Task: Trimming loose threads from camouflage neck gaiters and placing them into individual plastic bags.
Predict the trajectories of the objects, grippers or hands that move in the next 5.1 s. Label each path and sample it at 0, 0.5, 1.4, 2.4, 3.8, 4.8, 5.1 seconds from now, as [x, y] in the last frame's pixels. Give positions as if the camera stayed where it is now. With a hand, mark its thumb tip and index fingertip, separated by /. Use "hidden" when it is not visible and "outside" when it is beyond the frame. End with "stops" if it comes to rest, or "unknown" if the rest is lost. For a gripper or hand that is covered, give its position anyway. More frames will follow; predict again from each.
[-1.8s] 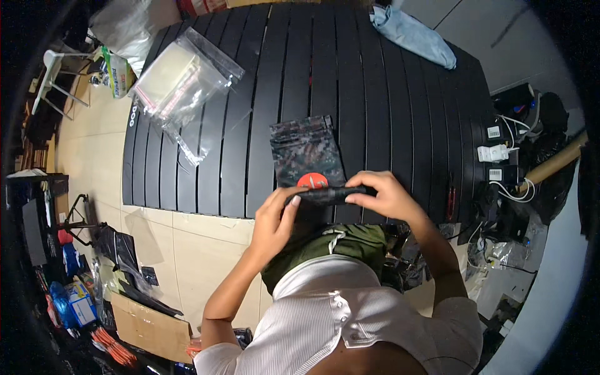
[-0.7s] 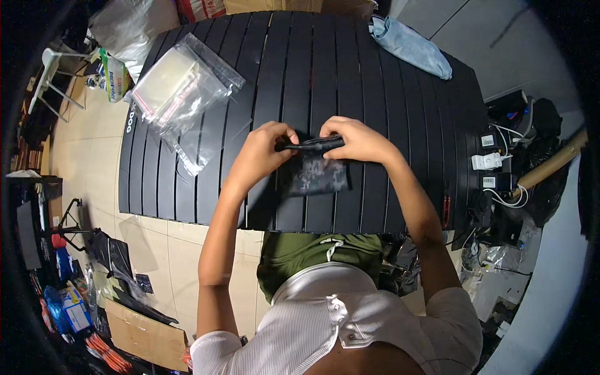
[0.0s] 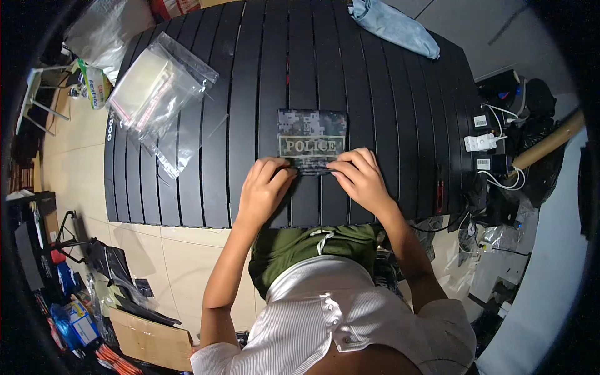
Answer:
camouflage POLICE neck gaiter: [312, 142] [312, 146] [309, 147] [309, 150] [360, 148] stops
single clear plastic bag: [191, 141] [191, 141] [191, 141] [191, 141] [183, 146] [275, 197] [275, 219]
left hand: [289, 179]/[294, 165] [291, 181]/[289, 178] [290, 178]/[287, 128] [283, 196]/[297, 186] [218, 142]/[200, 119] [284, 236]/[296, 206] [252, 233]/[257, 208]
right hand: [336, 176]/[333, 164] [334, 181]/[336, 176] [326, 182]/[322, 147] [339, 192]/[333, 184] [306, 181]/[306, 150] [316, 236]/[305, 178] [318, 211]/[308, 203]

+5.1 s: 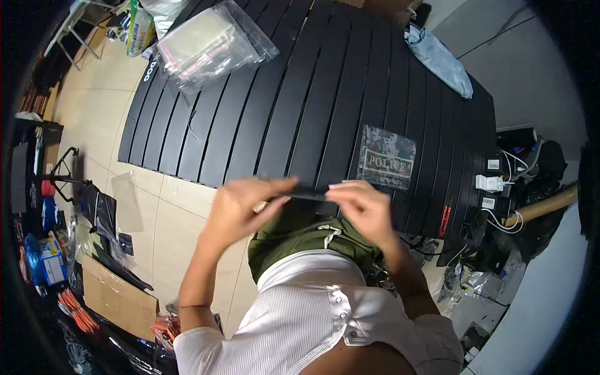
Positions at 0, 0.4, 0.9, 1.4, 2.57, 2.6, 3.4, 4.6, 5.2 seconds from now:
single clear plastic bag: [307, 192] [357, 157] [350, 185] [384, 152] [371, 151] [368, 147] [344, 131] [355, 106] [366, 107]
left hand: [275, 205]/[288, 181] [314, 153]/[323, 146] [337, 172]/[346, 172] [347, 174]/[371, 141] [303, 122]/[303, 82] [298, 121]/[299, 81] [324, 168]/[349, 152] [373, 152]/[372, 119] [346, 129]/[362, 110]
right hand: [341, 201]/[335, 190] [394, 159]/[403, 139] [344, 205]/[346, 196] [343, 178]/[345, 145] [320, 196]/[320, 156] [321, 192]/[320, 151] [295, 157]/[296, 125] [408, 201]/[397, 191] [411, 164]/[407, 157]

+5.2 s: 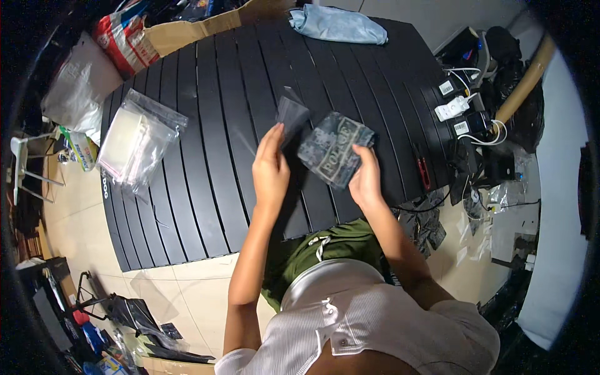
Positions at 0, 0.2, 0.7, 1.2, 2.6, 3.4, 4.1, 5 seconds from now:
camouflage POLICE neck gaiter: [336, 150] [336, 149] [344, 161] [336, 174] [331, 159] [321, 171] [320, 171] [325, 172]
single clear plastic bag: [274, 127] [274, 129] [265, 127] [275, 129] [294, 139] [300, 156] [305, 155] [314, 162]
left hand: [278, 150]/[281, 126] [275, 150]/[277, 126] [279, 146]/[281, 121] [284, 150]/[291, 123] [320, 185]/[331, 150] [335, 193]/[342, 160] [333, 198]/[346, 167] [330, 203]/[350, 165]
right hand: [356, 144]/[350, 138] [359, 142]/[351, 135] [366, 154]/[352, 146] [357, 161]/[340, 159] [356, 149]/[341, 142] [346, 168]/[327, 159] [350, 175]/[334, 159] [345, 181]/[336, 163]

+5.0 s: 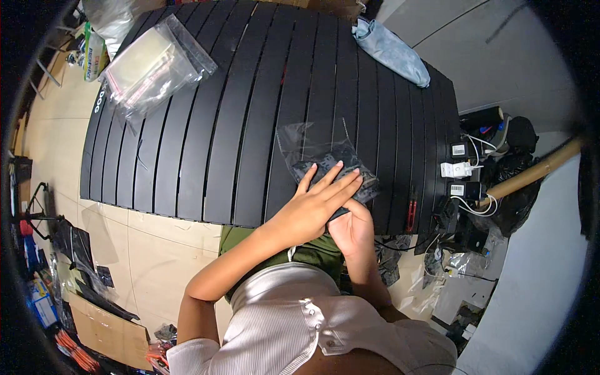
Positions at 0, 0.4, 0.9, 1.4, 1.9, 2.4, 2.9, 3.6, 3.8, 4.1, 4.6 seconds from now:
camouflage POLICE neck gaiter: [336, 178] [338, 176] [324, 183] [321, 179] [323, 175] [316, 172] [293, 166] [286, 162] [283, 164] [279, 176] [291, 187]
single clear plastic bag: [325, 164] [333, 167] [311, 162] [314, 166] [323, 182] [319, 181] [298, 172] [288, 168] [285, 169] [280, 180] [291, 194]
left hand: [323, 209]/[359, 181] [336, 226]/[372, 205] [280, 162]/[302, 136] [294, 187]/[313, 169] [307, 206]/[323, 183] [293, 185]/[315, 174] [265, 181]/[292, 161] [260, 193]/[281, 164] [260, 195]/[276, 163] [254, 202]/[276, 170] [269, 211]/[287, 180]
right hand: [345, 194]/[342, 174] [357, 194]/[350, 175] [327, 213]/[326, 173] [316, 215]/[322, 186] [321, 211]/[324, 187] [312, 206]/[316, 179] [324, 223]/[340, 191] [315, 208]/[327, 174] [321, 203]/[332, 174] [370, 179]/[360, 170] [336, 166]/[327, 172]

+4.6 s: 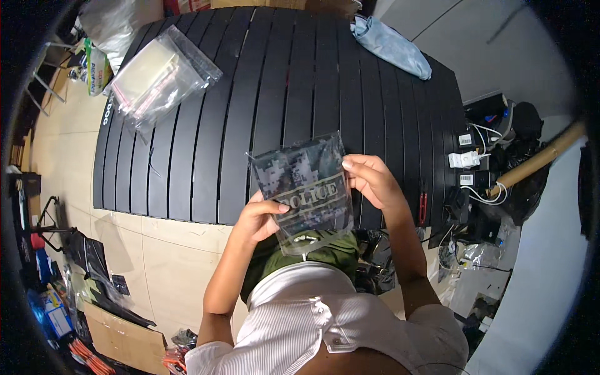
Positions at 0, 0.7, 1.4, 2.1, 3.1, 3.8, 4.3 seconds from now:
camouflage POLICE neck gaiter: [302, 186] [318, 175] [320, 163] [321, 158] [301, 195] [314, 213] [317, 201]
single clear plastic bag: [302, 192] [318, 180] [320, 170] [321, 164] [301, 195] [314, 204] [317, 193]
left hand: [282, 210]/[297, 179] [283, 160]/[282, 145] [297, 206]/[301, 180] [287, 189]/[299, 169] [274, 175]/[277, 163] [300, 190]/[293, 177] [293, 166]/[284, 162]
right hand: [344, 162]/[336, 169] [356, 157]/[351, 153] [344, 207]/[346, 187] [347, 205]/[344, 192] [326, 214]/[328, 195] [335, 181]/[330, 170] [346, 164]/[341, 157]

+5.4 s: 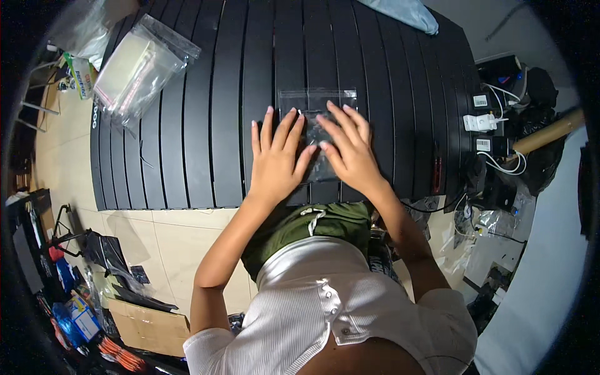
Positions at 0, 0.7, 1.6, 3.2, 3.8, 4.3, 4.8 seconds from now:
thin adhesive liner strip: hidden hidden hidden [305, 97] [316, 90] [436, 70] [257, 210]
left hand: [308, 145]/[300, 118] [314, 115]/[301, 114] [302, 136]/[289, 109] [287, 114]/[283, 108] [283, 113]/[282, 110] [285, 117]/[266, 95] [244, 218]/[242, 214]
right hand: [328, 141]/[325, 117] [329, 116]/[336, 111] [332, 144]/[330, 112] [324, 99]/[324, 89] [335, 78]/[336, 78] [451, 86]/[445, 82] [285, 212]/[265, 199]

